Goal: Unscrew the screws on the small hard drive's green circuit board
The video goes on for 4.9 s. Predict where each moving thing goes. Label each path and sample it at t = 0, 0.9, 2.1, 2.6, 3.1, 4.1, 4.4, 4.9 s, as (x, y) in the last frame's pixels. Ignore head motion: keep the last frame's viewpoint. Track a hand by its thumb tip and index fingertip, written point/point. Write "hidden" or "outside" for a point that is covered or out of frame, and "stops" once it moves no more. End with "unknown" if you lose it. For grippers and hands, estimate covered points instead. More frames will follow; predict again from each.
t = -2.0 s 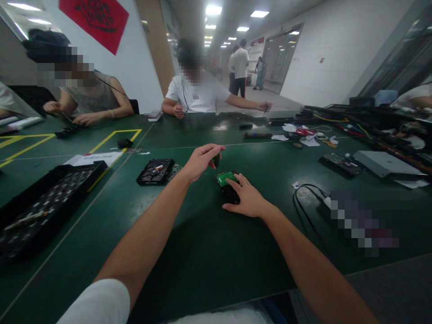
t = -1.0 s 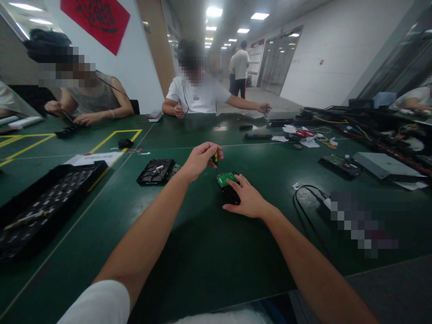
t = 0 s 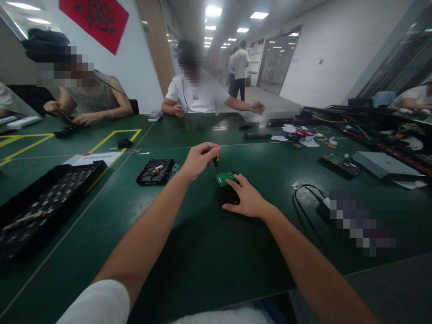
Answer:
left hand: (221, 148)/(220, 149) (223, 151)/(220, 151) (223, 153)/(222, 148) (222, 152)/(215, 149) (220, 151)/(221, 145) (220, 152)/(224, 142) (223, 154)/(223, 146) (223, 157)/(224, 145)

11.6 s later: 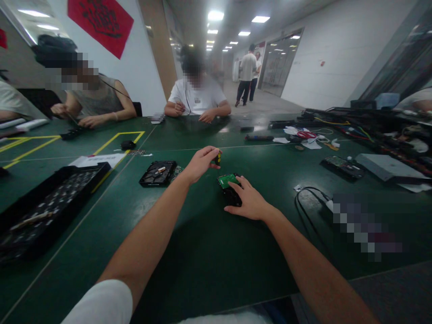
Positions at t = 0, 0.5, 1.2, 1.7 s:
black and yellow screwdriver: (218, 159) (218, 159) (215, 155) (246, 172)
left hand: (220, 149)/(222, 153) (223, 151)/(218, 153) (220, 146)/(219, 148) (248, 166)/(247, 161)
right hand: (226, 210)/(229, 182) (225, 210)/(229, 182) (225, 210)/(229, 181) (243, 176)/(245, 165)

